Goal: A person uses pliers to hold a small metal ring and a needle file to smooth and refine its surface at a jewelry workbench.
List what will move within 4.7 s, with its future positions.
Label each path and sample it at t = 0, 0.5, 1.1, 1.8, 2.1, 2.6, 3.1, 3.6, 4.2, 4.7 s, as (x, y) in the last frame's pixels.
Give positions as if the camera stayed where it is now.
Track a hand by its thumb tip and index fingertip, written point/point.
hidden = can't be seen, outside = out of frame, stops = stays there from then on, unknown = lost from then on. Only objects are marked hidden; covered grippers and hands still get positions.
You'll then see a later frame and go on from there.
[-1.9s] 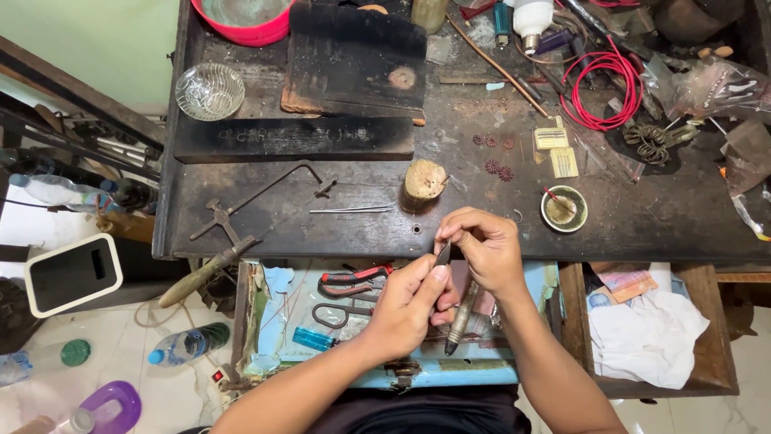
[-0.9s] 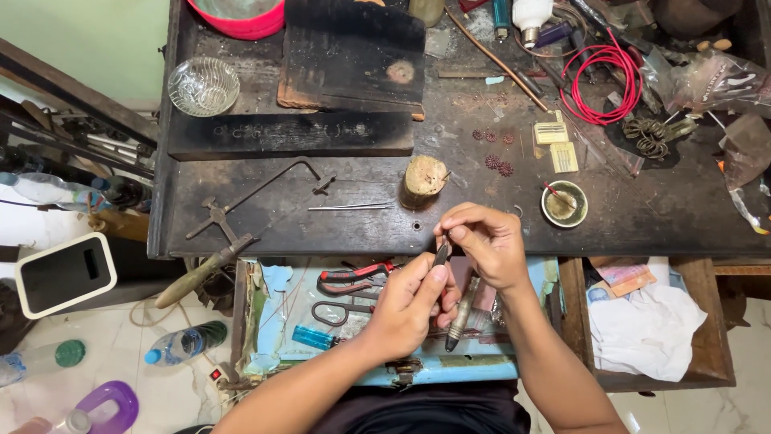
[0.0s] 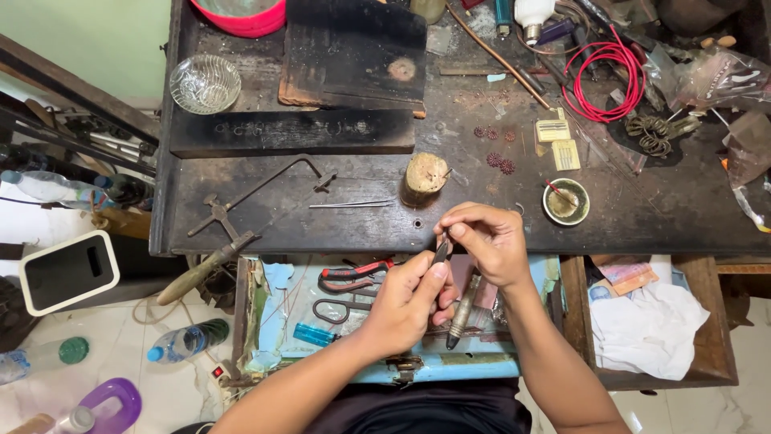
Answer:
red-handled pliers: (442, 263) (412, 253) (393, 235) (402, 239) stops
small metal ring: (446, 234) (444, 218) (436, 217) (423, 227) (423, 231) (425, 234) (426, 234) (444, 225) (433, 229) (429, 237)
left hand: (445, 267)/(440, 290) (407, 232)/(433, 247) (384, 209)/(399, 220) (391, 211)/(410, 220) (392, 212)/(415, 221) stops
right hand: (451, 226)/(443, 228) (458, 214)/(452, 211) (434, 233)/(438, 223) (428, 240)/(422, 208) (427, 245)/(426, 217) (429, 247)/(428, 214) (432, 245)/(428, 219) (442, 237)/(444, 215) (422, 238)/(438, 219) (415, 247)/(428, 223)

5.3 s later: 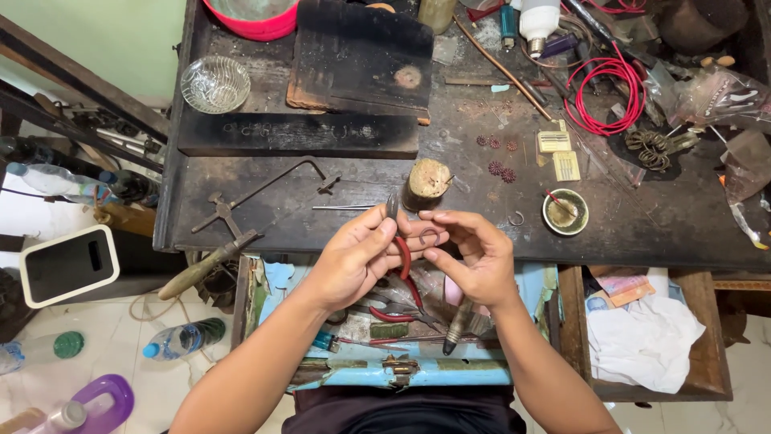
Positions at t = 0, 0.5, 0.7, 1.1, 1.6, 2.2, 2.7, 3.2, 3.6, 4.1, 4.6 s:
red-handled pliers: (401, 245) (400, 244) (399, 245) (400, 245) (400, 244) (400, 242) (403, 227) (399, 234) (397, 240) (402, 245) (402, 246)
left hand: (393, 218)/(416, 226) (392, 219)/(417, 227) (393, 219)/(416, 227) (393, 217)/(418, 224) (394, 216)/(416, 224) (393, 215)/(415, 221) (400, 202)/(422, 209) (394, 209)/(415, 215) (393, 225)/(410, 230) (397, 221)/(418, 229) (393, 224)/(412, 232)
right hand: (423, 254)/(435, 219) (427, 252)/(435, 222) (428, 251)/(435, 221) (426, 251)/(436, 219) (426, 250)/(435, 219) (424, 247)/(431, 217) (431, 235)/(438, 204) (428, 241)/(430, 215) (421, 243)/(431, 223) (418, 255)/(429, 220) (418, 252)/(432, 228)

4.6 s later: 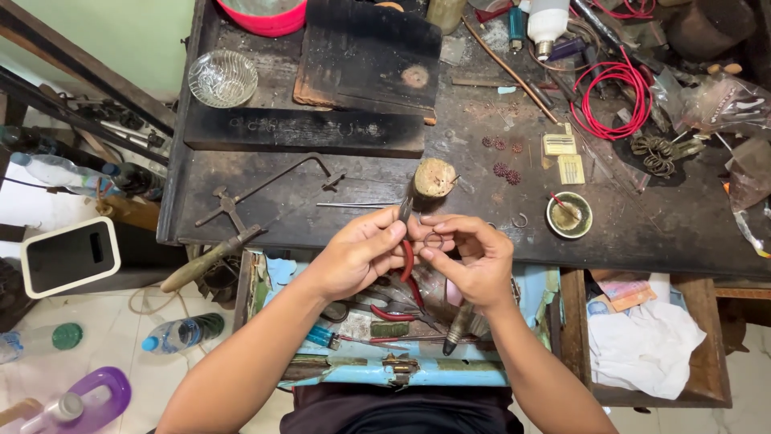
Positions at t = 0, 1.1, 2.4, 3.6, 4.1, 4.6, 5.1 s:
red-handled pliers: (406, 246) (408, 249) (445, 278) (442, 279) (441, 279) (443, 290) (432, 279)
small metal ring: (431, 239) (446, 231) (441, 232) (437, 231) (438, 230) (435, 230) (438, 237)
left hand: (398, 223)/(417, 232) (408, 228)/(422, 241) (444, 269)/(461, 277) (444, 269)/(457, 284) (441, 269)/(449, 285) (449, 286)/(452, 305) (441, 274)/(453, 295)
right hand: (422, 253)/(437, 228) (444, 233)/(450, 229) (447, 228)/(468, 193) (435, 241)/(436, 215) (437, 245)/(438, 216) (435, 246)/(437, 216) (437, 236)/(447, 213)

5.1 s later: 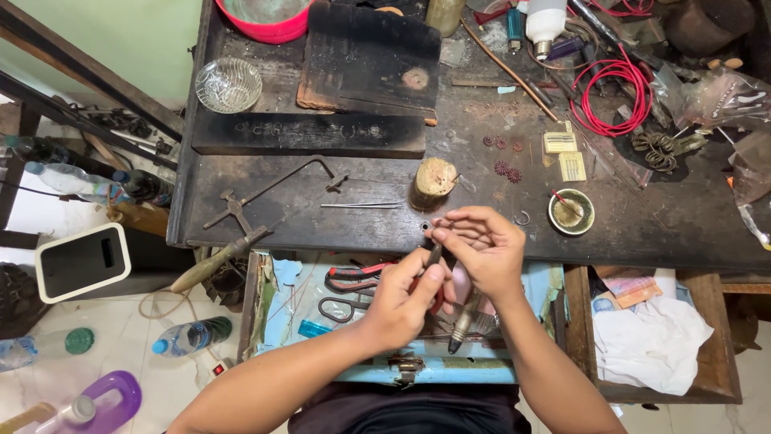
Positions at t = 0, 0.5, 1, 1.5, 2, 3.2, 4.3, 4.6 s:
red-handled pliers: (432, 272) (434, 272) (436, 273) (439, 273) (440, 275) (439, 276) (452, 306) (450, 305)
left hand: (441, 267)/(454, 288) (441, 263)/(453, 282) (442, 265)/(453, 283) (442, 263)/(455, 281) (440, 258)/(454, 279) (440, 262)/(454, 285) (464, 289)/(466, 323) (461, 292)/(461, 306)
right hand: (437, 231)/(447, 209) (443, 231)/(459, 199) (444, 230)/(461, 201) (443, 230)/(460, 213) (442, 232)/(451, 213) (434, 233)/(435, 228) (437, 228)/(438, 219) (440, 229)/(440, 219)

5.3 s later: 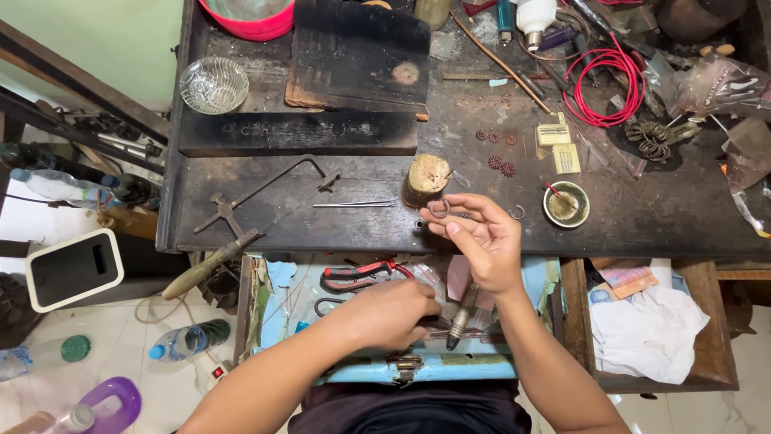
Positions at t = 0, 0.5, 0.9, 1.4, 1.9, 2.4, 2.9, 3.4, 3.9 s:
small metal ring: (440, 209) (417, 216) (405, 210) (412, 217) (422, 227) stops
dark red flower-shaped ornament: hidden hidden (463, 222) (460, 211) (437, 224) stops
left hand: (423, 334)/(426, 319) (421, 230)/(416, 222) (396, 212)/(404, 210) (406, 217)/(413, 217) (418, 230)/(424, 232) (420, 232)/(425, 236) (422, 230)/(425, 237) (421, 238)/(423, 231) (416, 232)/(430, 227)
right hand: (448, 224)/(447, 198) (433, 242)/(428, 216) (485, 201)/(484, 191) (460, 216)/(459, 200) (445, 233)/(446, 215) (443, 235)/(443, 219) (440, 237)/(440, 220) (436, 237)/(437, 219) (439, 230)/(439, 213)

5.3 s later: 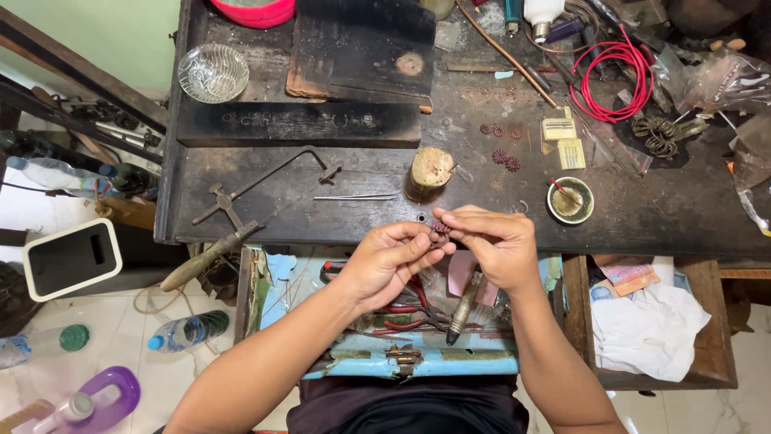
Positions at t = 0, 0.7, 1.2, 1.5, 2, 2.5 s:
small metal ring: (435, 237) (434, 234) (429, 228) (427, 227) (420, 215) (461, 201)
dark red flower-shaped ornament: (441, 225) (447, 217) (462, 210) (462, 210) hidden hidden
left hand: (426, 236)/(433, 232) (425, 232)/(434, 230) (421, 228)/(430, 226) (418, 225)/(428, 223) (408, 216)/(417, 212) (386, 210)/(385, 189)
right hand: (445, 231)/(445, 223) (448, 223)/(449, 213) (462, 220)/(461, 191) (490, 195)/(490, 182) (452, 218)/(460, 193) (467, 202)/(480, 190)

